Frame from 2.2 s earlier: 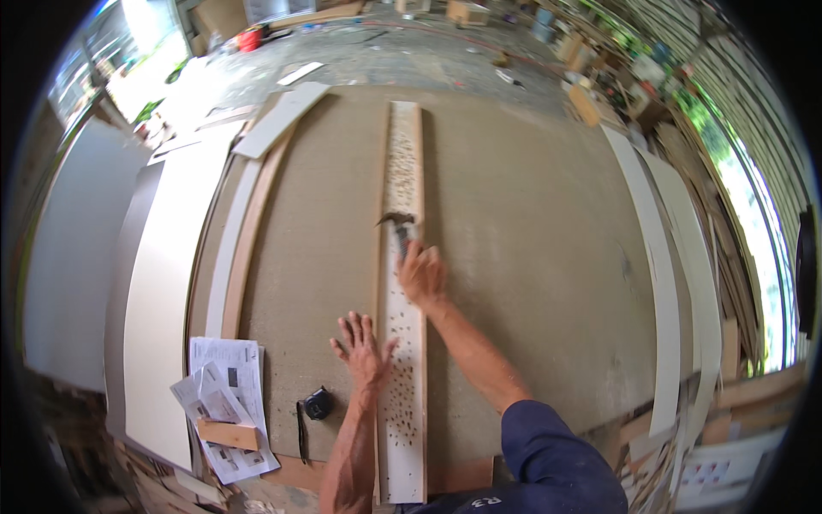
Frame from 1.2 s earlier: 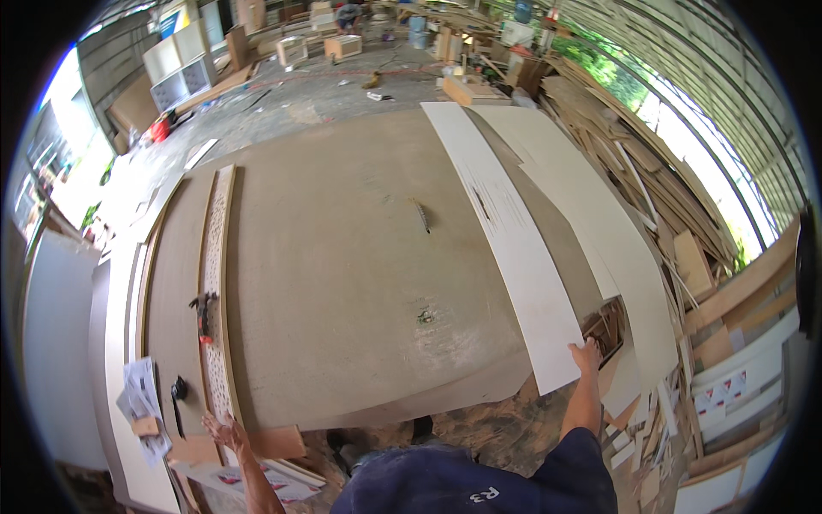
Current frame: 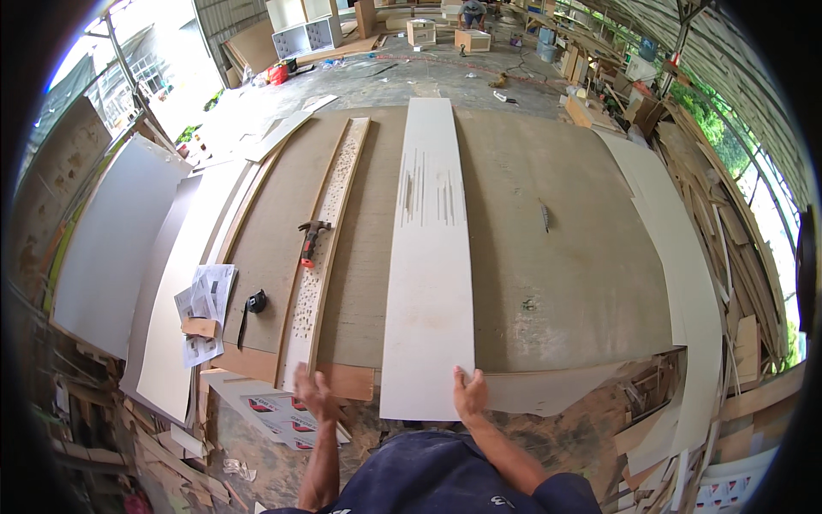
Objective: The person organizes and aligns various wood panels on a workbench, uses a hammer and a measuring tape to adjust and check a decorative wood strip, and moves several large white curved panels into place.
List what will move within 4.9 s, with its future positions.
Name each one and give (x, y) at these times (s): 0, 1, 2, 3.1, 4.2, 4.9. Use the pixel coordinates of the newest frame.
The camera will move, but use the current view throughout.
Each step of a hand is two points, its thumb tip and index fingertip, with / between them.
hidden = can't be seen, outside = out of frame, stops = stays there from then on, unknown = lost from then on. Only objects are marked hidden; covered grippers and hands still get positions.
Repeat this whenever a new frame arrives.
long narrow white panel with cut marks: (430, 238) (377, 247) (399, 219) stops
large cream laminate sheet with gray back: (674, 231) (674, 231) (674, 231) (758, 340) (747, 298) (716, 315)
left hand: (320, 375)/(306, 364) (326, 408)/(309, 392) (409, 408)/(388, 403) (655, 410)/(647, 410) (656, 394)/(654, 394) (671, 401)/(669, 402)
right hand: (457, 368)/(471, 375) (378, 386)/(404, 364) (542, 429)/(539, 430) (659, 427)/(655, 429) (695, 338)/(688, 338) (694, 335)/(687, 334)

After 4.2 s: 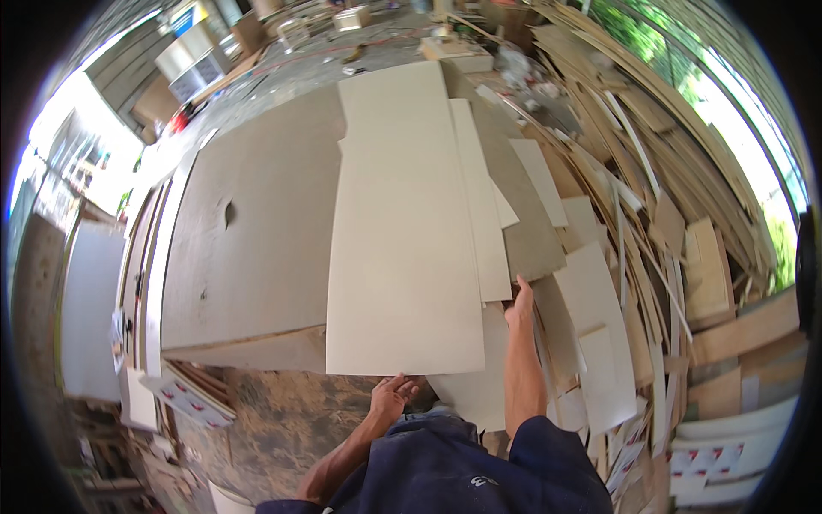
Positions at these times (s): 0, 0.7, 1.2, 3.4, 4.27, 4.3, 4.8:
large cream laminate sheet with gray back: (401, 212) (398, 224) (313, 329) (275, 441) (334, 294) (336, 292) (304, 295)
left hand: (399, 373)/(401, 374) (367, 391)/(367, 392) (325, 485)/(309, 472) unknown
right hand: (522, 278)/(515, 279) (446, 285)/(441, 285) (311, 458)/(307, 453) (399, 218)/(419, 185) (275, 238)/(257, 197) (255, 254)/(226, 218) (306, 343)/(286, 332)

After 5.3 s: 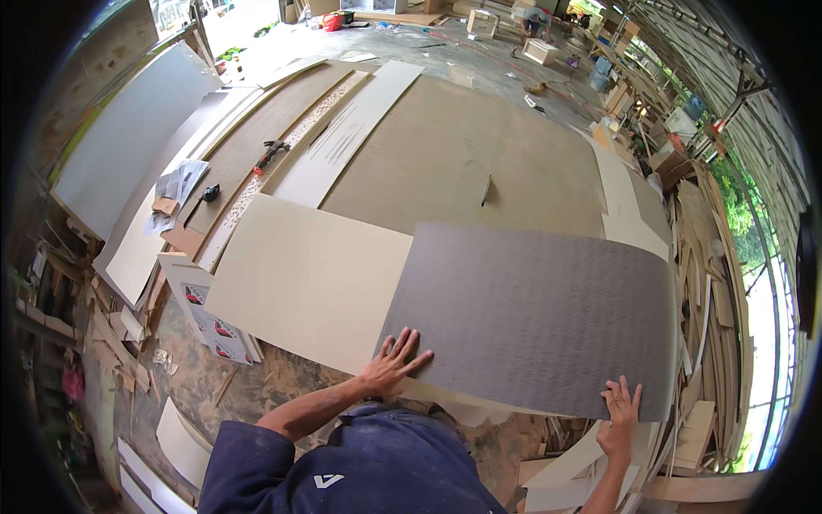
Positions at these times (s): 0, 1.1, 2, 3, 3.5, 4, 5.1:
large cream laminate sheet with gray back: (469, 315) (440, 324) (448, 312) (456, 279) (454, 273) (457, 263) (459, 239)
left hand: (405, 389)/(430, 354) (286, 368)/(311, 316) (257, 321)/(284, 278) (268, 291)/(294, 248) (272, 281)/(298, 238) (279, 274)/(303, 232) (289, 252)/(315, 211)
right hand: (610, 419)/(611, 398) (533, 401)/(535, 403) (547, 400)/(547, 407) (543, 374)/(542, 381) (539, 362)/(543, 374) (542, 352)/(544, 360) (546, 327)/(549, 333)

